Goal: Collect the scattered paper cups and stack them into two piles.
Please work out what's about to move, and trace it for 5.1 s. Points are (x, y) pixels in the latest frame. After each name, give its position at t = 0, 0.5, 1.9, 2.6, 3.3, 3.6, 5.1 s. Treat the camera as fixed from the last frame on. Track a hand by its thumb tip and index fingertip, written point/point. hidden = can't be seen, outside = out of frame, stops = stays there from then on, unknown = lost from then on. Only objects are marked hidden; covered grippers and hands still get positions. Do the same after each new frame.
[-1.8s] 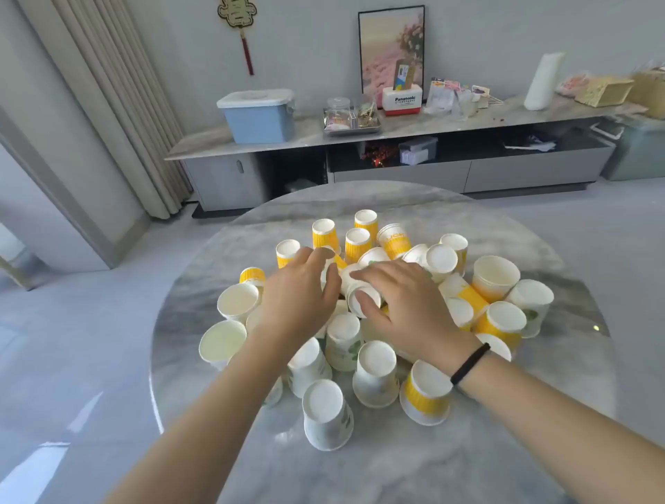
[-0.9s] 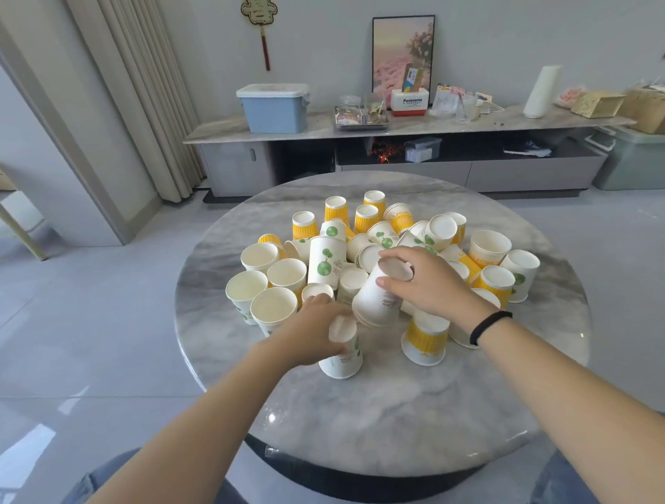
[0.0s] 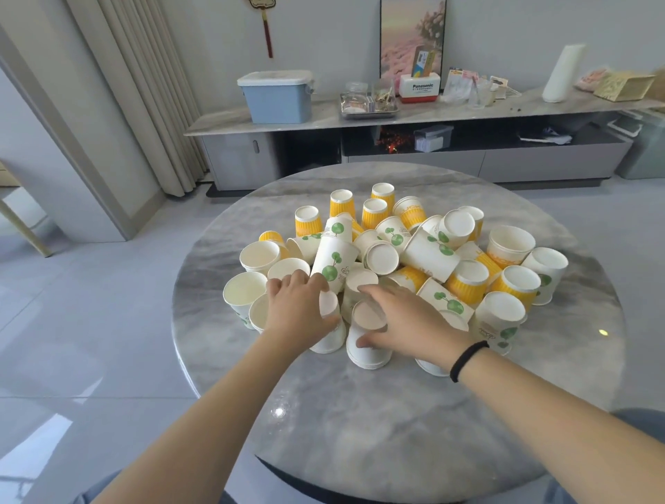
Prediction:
white paper cup with green leaves: (327, 322) (322, 306) (376, 326) (376, 326) (376, 326) (376, 326) hidden
white paper cup with green leaves: (332, 261) (332, 261) (330, 292) (346, 273) (357, 261) (389, 247) (389, 309)
white paper cup with green leaves: (261, 315) (261, 315) (261, 315) (277, 314) (320, 253) hidden hidden
left hand: (339, 309)/(326, 281) (335, 301)/(326, 262) (334, 292)/(331, 288) (294, 326)/(286, 326) (329, 242)/(345, 255) (344, 253)/(359, 263) (404, 311)/(405, 266)
right hand: (352, 336)/(357, 283) (358, 332)/(359, 296) (368, 288)/(372, 276) (344, 289)/(348, 242) (352, 283)/(353, 231) (388, 246)/(403, 214) (416, 247)/(408, 253)

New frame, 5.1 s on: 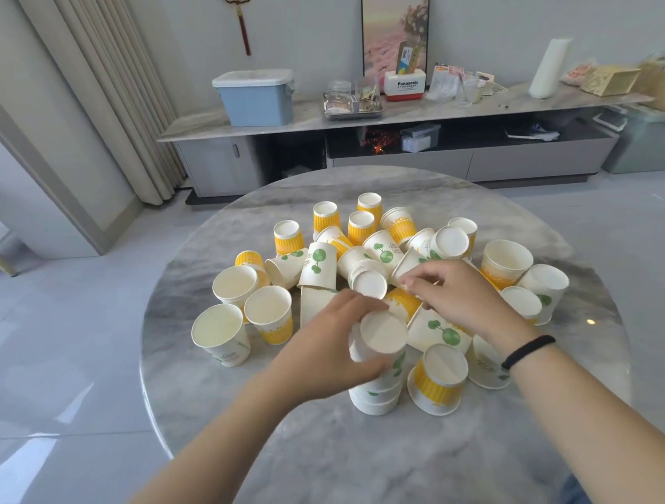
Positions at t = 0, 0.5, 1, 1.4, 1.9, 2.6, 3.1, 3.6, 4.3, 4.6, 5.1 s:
white paper cup with green leaves: (409, 269) (415, 271) (413, 265) (412, 284) (377, 344) hidden hidden hidden hidden hidden hidden
white paper cup with green leaves: (317, 306) (317, 306) (335, 327) (319, 298) (356, 286) (379, 331) (380, 331) hidden hidden hidden hidden
white paper cup with green leaves: (369, 283) (369, 283) (369, 283) (369, 283) (358, 296) (347, 309) (337, 264) (386, 297) hidden hidden hidden
white paper cup with green leaves: (439, 333) (439, 333) (439, 333) (439, 333) (439, 333) (439, 333) (439, 333) (439, 333) (439, 333) (438, 339) (436, 274)
white paper cup with green leaves: (488, 364) (488, 364) (488, 364) (488, 364) (488, 364) (488, 364) (488, 364) (488, 364) (535, 368) (553, 348) (555, 274)
left hand: (395, 359)/(395, 304) (391, 323)/(383, 295) (339, 335)/(331, 297) (336, 302)/(309, 277) (368, 285)/(345, 251) (344, 306)/(344, 287) (348, 263)/(321, 240) (410, 303)/(402, 241) (455, 320)/(453, 302) (435, 317)/(429, 308) (429, 258)/(436, 246)
right hand: (406, 277)/(397, 282) (412, 293)/(423, 246) (409, 283)/(431, 243) (395, 278)/(414, 236) (371, 364)/(381, 278) (380, 340)/(370, 297) (399, 329)/(391, 285) (453, 345)/(444, 301) (494, 345)/(478, 304) (498, 330)/(499, 298) (519, 269)/(524, 254)

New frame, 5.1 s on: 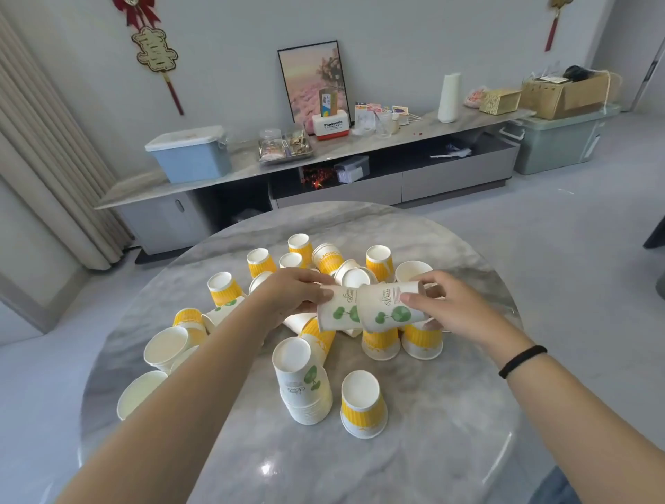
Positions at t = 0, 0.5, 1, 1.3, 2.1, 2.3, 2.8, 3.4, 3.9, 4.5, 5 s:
white paper cup with green leaves: (390, 306) (315, 300) (303, 296) (305, 297) (292, 291) (288, 294) (286, 295) (250, 322) (263, 374) hidden hidden
white paper cup with green leaves: (222, 315) (222, 315) (222, 315) (222, 315) (222, 315) (247, 325) (250, 309) hidden hidden hidden hidden
left hand: (332, 295)/(337, 284) (259, 283)/(262, 284) (272, 326)/(242, 310) (263, 328)/(245, 305) (241, 291)/(236, 295) (258, 329)/(239, 314) (253, 334)/(268, 291) (252, 292)/(294, 305) (264, 309)/(301, 326) (212, 359)/(228, 354) (141, 413)/(168, 368)
right hand: (399, 294)/(407, 279) (329, 299)/(342, 281) (320, 301)/(331, 283) (320, 299)/(330, 281) (316, 299)/(322, 280) (313, 302)/(320, 283) (311, 302)/(314, 281) (268, 318)/(283, 269) (276, 377)/(271, 320) (224, 397)/(227, 337) (188, 386)/(189, 352)

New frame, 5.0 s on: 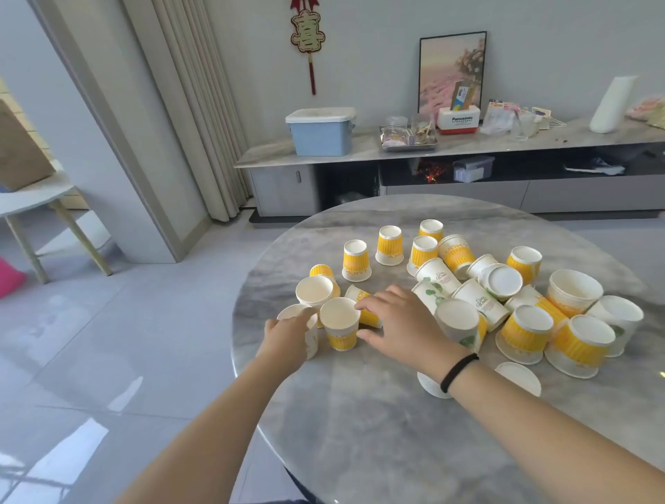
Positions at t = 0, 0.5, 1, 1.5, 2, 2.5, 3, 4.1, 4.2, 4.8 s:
white paper cup with green leaves: (299, 329) (338, 321) (366, 299) (406, 257) (471, 264) (471, 309) (456, 326) hidden hidden hidden
yellow striped paper cup: (315, 292) (315, 292) (312, 302) (364, 274) (377, 311) hidden hidden hidden hidden hidden
white paper cup with green leaves: (429, 295) (429, 295) (429, 295) (429, 295) (429, 295) (429, 295) (429, 295) (471, 285) (472, 284) (487, 261)
white paper cup with green leaves: (437, 274) (437, 274) (437, 274) (437, 274) (437, 274) (437, 274) (437, 274) (437, 274) (435, 278) (461, 252)
white paper cup with green leaves: (502, 281) (502, 281) (502, 281) (502, 281) (502, 281) (502, 281) (502, 281) (502, 281) (502, 281) (487, 263)
left hand: (296, 340)/(316, 309) (329, 318)/(339, 303) (310, 310)/(315, 302) (356, 277)/(363, 274) (386, 290)/(385, 283) (416, 282)/(429, 285) (411, 272)/(422, 282) (438, 263)/(429, 259) (439, 267)/(431, 267) (464, 230)/(471, 243)
right hand: (354, 326)/(352, 298) (325, 339)/(337, 300) (353, 306)/(379, 274) (391, 264)/(419, 225) (456, 271)/(480, 240) (441, 303)/(464, 269) (461, 279)/(456, 261) (469, 287)/(479, 269) (470, 286)/(479, 267) (485, 270)/(495, 232)

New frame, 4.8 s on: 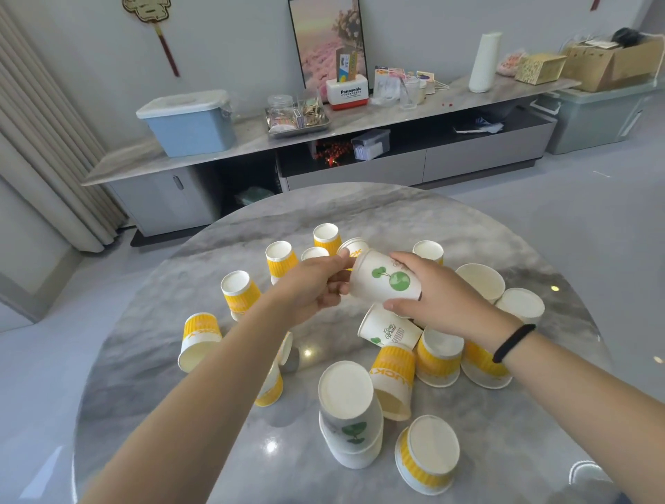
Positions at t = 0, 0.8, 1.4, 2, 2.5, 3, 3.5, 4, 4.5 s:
white paper cup with green leaves: (384, 279) (412, 271) (427, 286) (419, 242) (424, 254) (402, 254) (365, 306) (333, 335) (346, 381)
white paper cup with green leaves: (389, 272) (359, 254) hidden hidden hidden hidden hidden hidden hidden
white paper cup with green leaves: (390, 329) (390, 329) (378, 324) (392, 239) hidden hidden hidden hidden hidden
white paper cup with green leaves: (519, 310) (519, 310) (519, 310) (519, 310) (519, 322) (531, 292) (460, 289) (423, 317) (413, 324)
left hand: (349, 251)/(359, 268) (349, 234)/(353, 248) (377, 306)/(369, 306) (400, 229)/(401, 243) (409, 239)/(407, 247) (388, 240)/(391, 249) (319, 300)/(318, 322) (302, 357)/(298, 377) (302, 362)/(309, 385)
right hand: (379, 301)/(385, 246) (407, 291)/(408, 241) (429, 306)/(429, 257) (429, 250)/(436, 214) (489, 308)/(502, 277) (531, 260)/(539, 245) (458, 247)/(451, 240) (419, 256)/(417, 270) (405, 273)/(411, 267)

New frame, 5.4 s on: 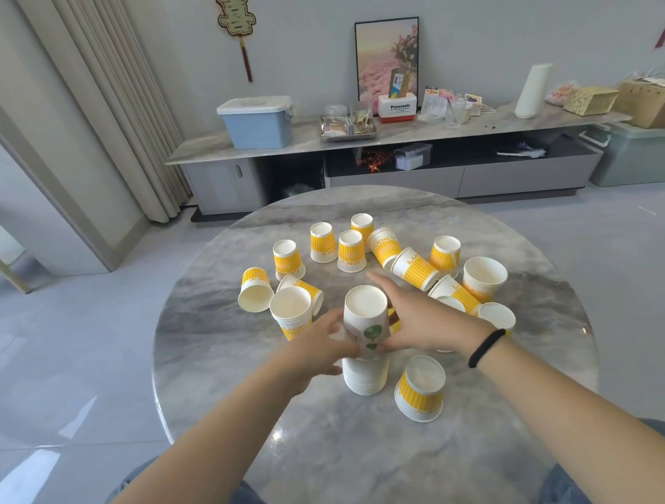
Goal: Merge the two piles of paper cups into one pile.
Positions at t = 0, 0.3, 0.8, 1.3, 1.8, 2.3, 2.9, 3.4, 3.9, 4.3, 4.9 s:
stack of white paper cups: (366, 358) (358, 339) (353, 287) (352, 271) stops
white paper cup with green leaves: (366, 320) (358, 309) (352, 262) (350, 248) stops
yellow striped paper cup: hidden hidden hidden (377, 280) (392, 249) (390, 246) (349, 252) hidden hidden hidden hidden
yellow striped paper cup: (323, 242) (323, 242) (323, 242) (323, 242) hidden hidden (320, 229) (347, 233) (338, 241) hidden hidden
yellow striped paper cup: (363, 227) (363, 227) (363, 227) (363, 227) (363, 227) (363, 227) (363, 227) (364, 229) (340, 200) (337, 235) hidden
yellow striped paper cup: (288, 260) (288, 260) (288, 260) (288, 260) (288, 260) (288, 260) (288, 260) (288, 260) (288, 260) (302, 211) (341, 228)
yellow striped paper cup: (386, 248) (386, 248) (386, 248) (386, 248) (386, 248) (386, 248) (386, 248) (386, 248) (386, 248) (386, 248) (395, 238)
left hand: (363, 348)/(360, 311) (369, 348)/(361, 312) (366, 291)/(358, 267) (355, 280)/(352, 254) (338, 233)/(342, 225) (354, 238)/(357, 224) (325, 227)/(320, 205) (354, 238)/(357, 211) (327, 247)/(321, 208) (311, 211)/(291, 199) (357, 239)/(339, 200)
right hand: (372, 348)/(356, 284) (362, 352)/(354, 313) (363, 297)/(353, 267) (379, 284)/(378, 262) (380, 251)/(396, 228) (378, 242)/(387, 225) (343, 245)/(343, 223) (367, 232)/(355, 211) (337, 201)/(339, 178) (338, 243)/(338, 211) (392, 245)/(398, 220)

